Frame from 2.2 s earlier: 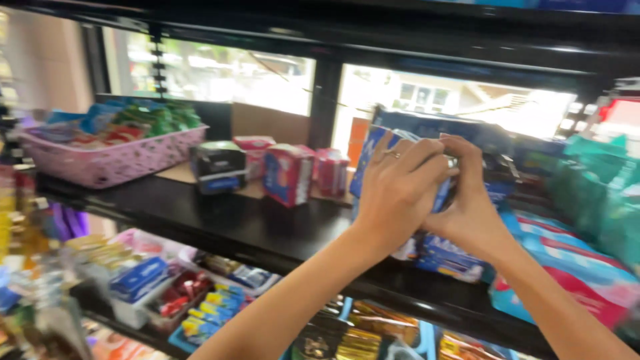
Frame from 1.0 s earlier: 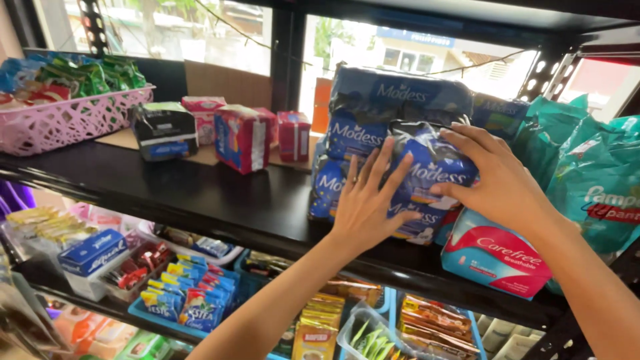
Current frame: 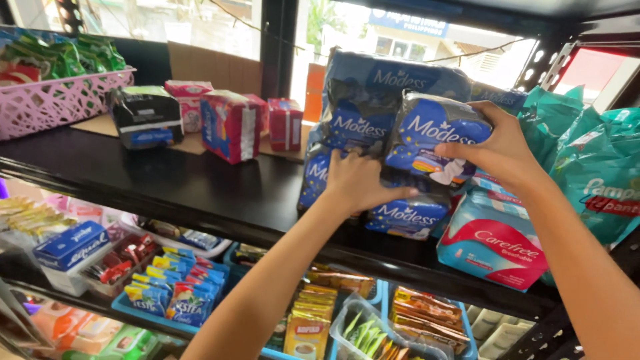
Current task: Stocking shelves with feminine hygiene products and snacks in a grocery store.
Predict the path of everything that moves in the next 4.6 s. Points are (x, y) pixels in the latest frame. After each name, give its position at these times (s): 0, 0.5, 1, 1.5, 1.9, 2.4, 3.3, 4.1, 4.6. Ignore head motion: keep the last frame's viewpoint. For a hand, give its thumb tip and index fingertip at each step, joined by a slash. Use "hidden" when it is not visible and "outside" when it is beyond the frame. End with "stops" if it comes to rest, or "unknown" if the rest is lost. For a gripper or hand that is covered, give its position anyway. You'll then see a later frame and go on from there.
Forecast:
blue and black Modess pack: (436, 140) (438, 136) (449, 178) (384, 211) (380, 218) (391, 212) (403, 221) (400, 218) (413, 216)
blue and black Modess pack: (358, 125) (358, 125) (363, 115) (366, 116) (336, 85) (314, 197) stops
blue and black Modess pack: hidden hidden (434, 120) (434, 120) (434, 120) (434, 120) (434, 120) (419, 126) (419, 125)
left hand: (415, 199)/(374, 170) (404, 205)/(382, 154) (369, 140)/(338, 68) (353, 140)/(344, 90) (337, 105)/(303, 71) (308, 201)/(298, 148) (376, 252)/(364, 203) (391, 245)/(390, 207) (352, 248)/(344, 213)
right hand: (439, 154)/(459, 110) (441, 154)/(459, 111) (454, 199)/(478, 142) (398, 229)/(408, 186) (386, 237)/(360, 193) (393, 231)/(374, 184) (413, 169)/(417, 131) (419, 145)/(407, 92) (389, 96)/(402, 68)

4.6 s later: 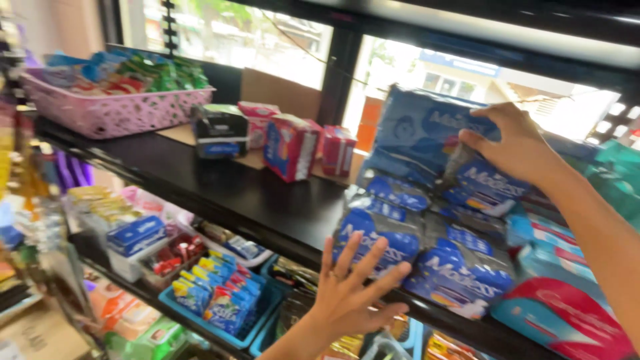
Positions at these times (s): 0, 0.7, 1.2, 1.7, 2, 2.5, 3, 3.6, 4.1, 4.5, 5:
blue and black Modess pack: (488, 178) (520, 171) (520, 171) (520, 171) (520, 171) (498, 173) (519, 196) (507, 181) (485, 174) (480, 180) (481, 190)
blue and black Modess pack: (220, 131) (212, 127) (383, 155) (443, 114) (420, 155) (425, 154) (444, 172) (438, 160) (428, 144) (421, 154) (423, 176)
left hand: (405, 297)/(404, 259) (218, 136)/(203, 144) (333, 133)/(341, 134) (432, 131)/(406, 105) (401, 167)/(424, 106) (423, 167)/(430, 111) (419, 261)/(414, 208) (467, 193)/(470, 147) (463, 177)/(468, 125) (456, 164)/(460, 131) (433, 152)/(430, 117)
right hand: (458, 145)/(472, 117) (406, 199)/(401, 171) (444, 188)/(454, 116) (468, 148)/(482, 90) (509, 150)/(521, 112) (480, 179)/(484, 138) (545, 264)/(536, 219) (499, 203)/(502, 155) (483, 175)/(478, 143) (482, 180)/(484, 141) (488, 175)/(495, 154)

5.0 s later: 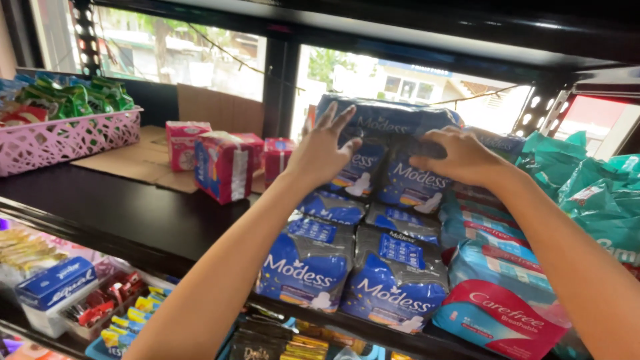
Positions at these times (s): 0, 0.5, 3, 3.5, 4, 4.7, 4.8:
blue and black Modess pack: (355, 168) (352, 159) (350, 148) stops
light blue liner pack: hidden hidden outside outside outside (503, 138) (497, 143)
left hand: (357, 144)/(352, 109) (357, 163)/(358, 138) unknown
right hand: (413, 162)/(421, 140) (412, 162)/(424, 131) outside outside outside (510, 138)/(537, 94) (517, 142)/(538, 98)

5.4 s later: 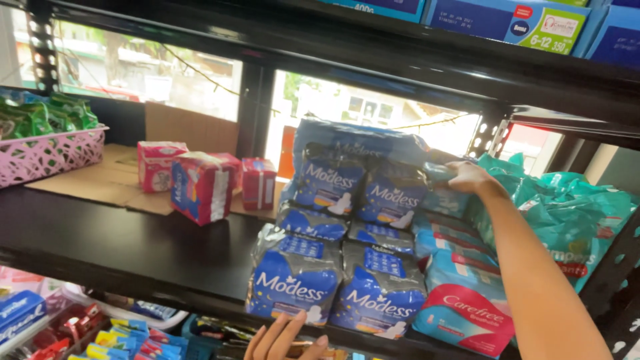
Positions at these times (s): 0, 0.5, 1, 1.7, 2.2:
blue and black Modess pack: (294, 278) (281, 281) (285, 298) stops
light blue liner pack: (445, 186) (434, 182) (445, 188) (443, 185) (448, 204)
left hand: (325, 346)/(322, 331) (306, 316)/(230, 271) (277, 337)/(213, 297) outside outside
right hand: (443, 190)/(445, 163) (446, 173)/(450, 146) (474, 176)/(477, 153) (443, 191)/(447, 157) (451, 185)/(457, 175)

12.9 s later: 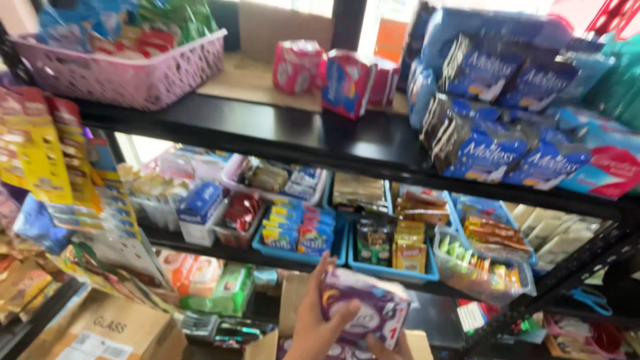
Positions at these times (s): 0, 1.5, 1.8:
purple sanitary pad pack: (365, 305) (254, 83) (260, 86)
pink and blue Modess pack: (347, 84) (340, 75) (374, 36)
left hand: (355, 309)/(325, 261) (262, 62)/(263, 38) (342, 34)/(315, 10)

